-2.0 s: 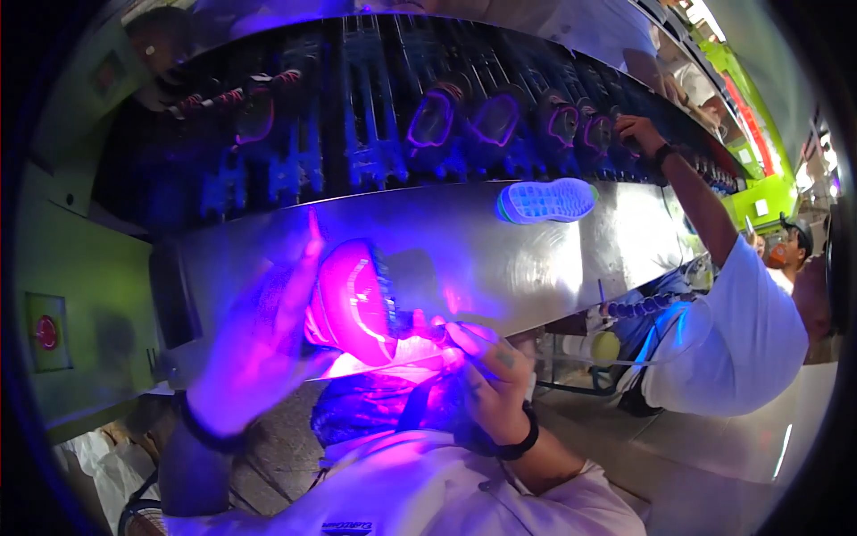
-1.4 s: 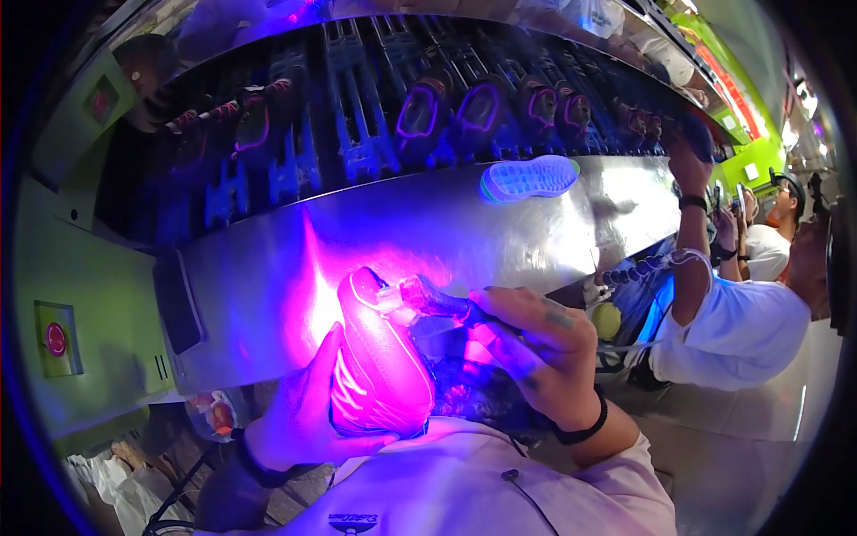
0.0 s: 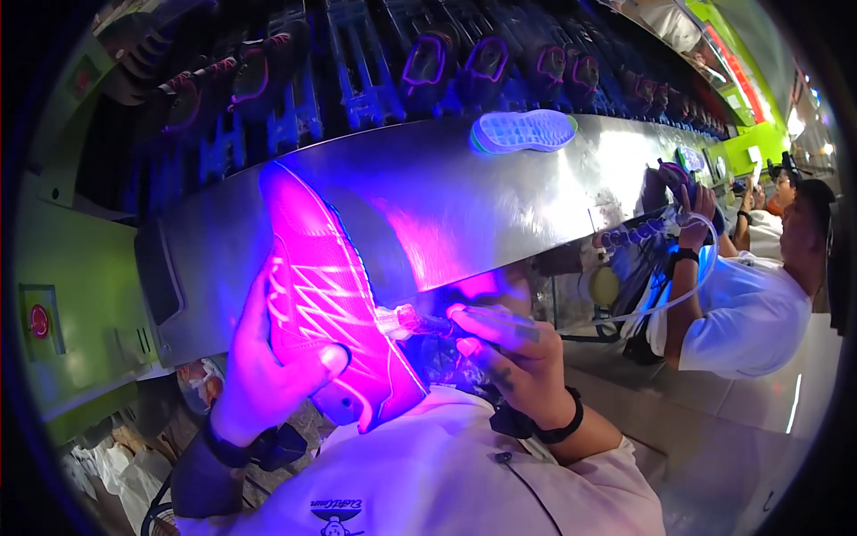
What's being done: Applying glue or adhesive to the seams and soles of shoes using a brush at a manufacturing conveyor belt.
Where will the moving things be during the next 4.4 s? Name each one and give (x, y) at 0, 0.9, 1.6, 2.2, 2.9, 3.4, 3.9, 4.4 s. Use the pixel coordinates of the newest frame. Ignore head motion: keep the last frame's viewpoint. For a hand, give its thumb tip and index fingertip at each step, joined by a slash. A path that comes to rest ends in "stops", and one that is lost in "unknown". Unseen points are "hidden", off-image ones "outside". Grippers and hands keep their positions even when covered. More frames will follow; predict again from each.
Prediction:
glue brush: (428, 324) (464, 308) (493, 309) (493, 331) (491, 187) stops
dark shoe with pink trim: (331, 306) (346, 313) (367, 344) (389, 360) (364, 70) (425, 53) stops
dark shoe with pink trim: (254, 71) (254, 71) (254, 71) (254, 71) (254, 71) (321, 26) (351, 58) (351, 58)
dark shoe with pink trim: (183, 98) (183, 98) (183, 98) (183, 98) (183, 98) (183, 98) (224, 66) (263, 41)
left hand: (336, 359)/(275, 257) (277, 283)/(313, 259) (283, 326)/(381, 334) (365, 376)/(415, 387) (352, 117)/(355, 80) (310, 52)/(287, 25) (284, 45)/(283, 33) (252, 68)/(249, 26)
right hand: (464, 348)/(457, 316) (515, 331)/(509, 296) (546, 305)/(556, 279) (531, 331)/(534, 304) (497, 213)/(486, 194) (501, 205)/(489, 188) stops

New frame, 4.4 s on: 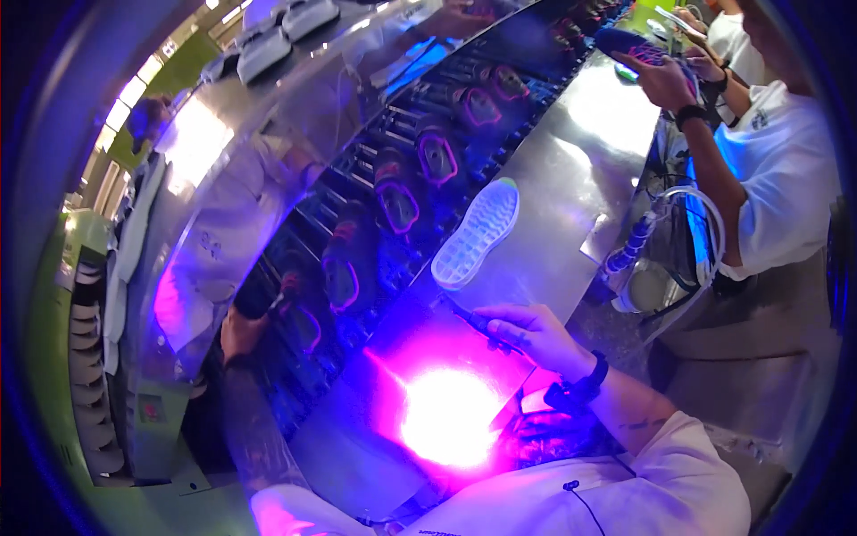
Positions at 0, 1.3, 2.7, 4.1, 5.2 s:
glue brush: (474, 322) (455, 420) (488, 477) (421, 438) (458, 470)
dark shoe with pink trim: (254, 297) (459, 467) (446, 477) (389, 457) (417, 479)
left hand: (265, 317)/(236, 288) (509, 531)/(521, 532) (489, 521)/(458, 518) (403, 486)/(339, 437) (430, 525)/(366, 465)
right hand: (492, 325)/(478, 310) (469, 428)/(461, 410) (521, 482)/(499, 466) (450, 451)/(429, 434) (491, 481)/(467, 466)

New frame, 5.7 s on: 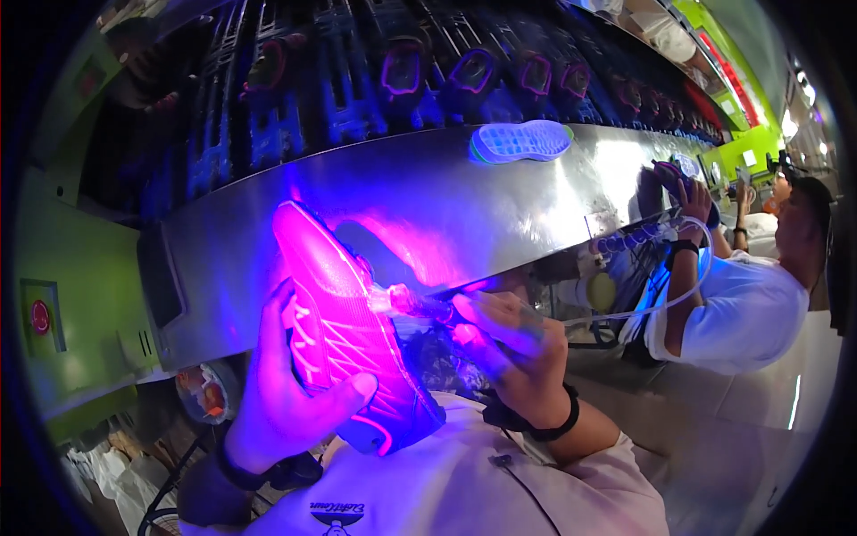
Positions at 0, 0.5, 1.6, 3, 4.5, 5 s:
glue brush: (428, 308) (432, 334) (497, 339) (467, 211) (477, 207) (502, 194)
dark shoe with pink trim: (351, 328) (325, 309) (373, 362) (319, 192) (366, 71) (366, 71)
left hand: (367, 385)/(298, 283) (304, 315)/(269, 262) (319, 326)/(371, 307) (308, 174)/(310, 149) (214, 205)/(210, 198) (204, 210)/(206, 197)
right hand: (463, 336)/(458, 301) (466, 359)/(459, 322) (550, 325)/(552, 304) (479, 235)/(473, 212) (493, 220)/(484, 204) (505, 212)/(503, 194)

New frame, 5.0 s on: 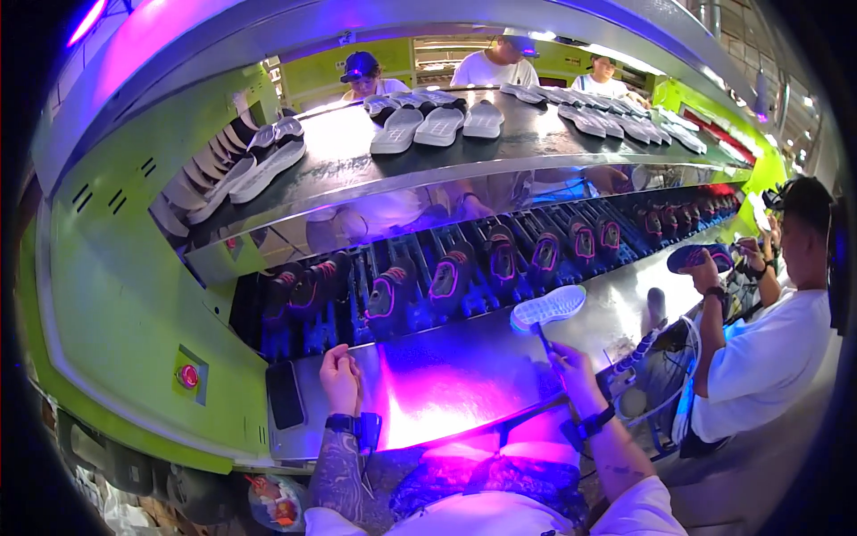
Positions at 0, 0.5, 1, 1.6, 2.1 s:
glue brush: (546, 346) (562, 318) (558, 317) stops
left hand: (344, 354)/(346, 346) (338, 358)/(343, 353) (330, 361)/(334, 359) (327, 359)/(334, 356) (321, 363)/(325, 361)
right hand: (548, 358)/(548, 345) (568, 328)/(570, 316) (566, 329)/(568, 316) (562, 333)/(564, 319) (559, 339)/(562, 321)

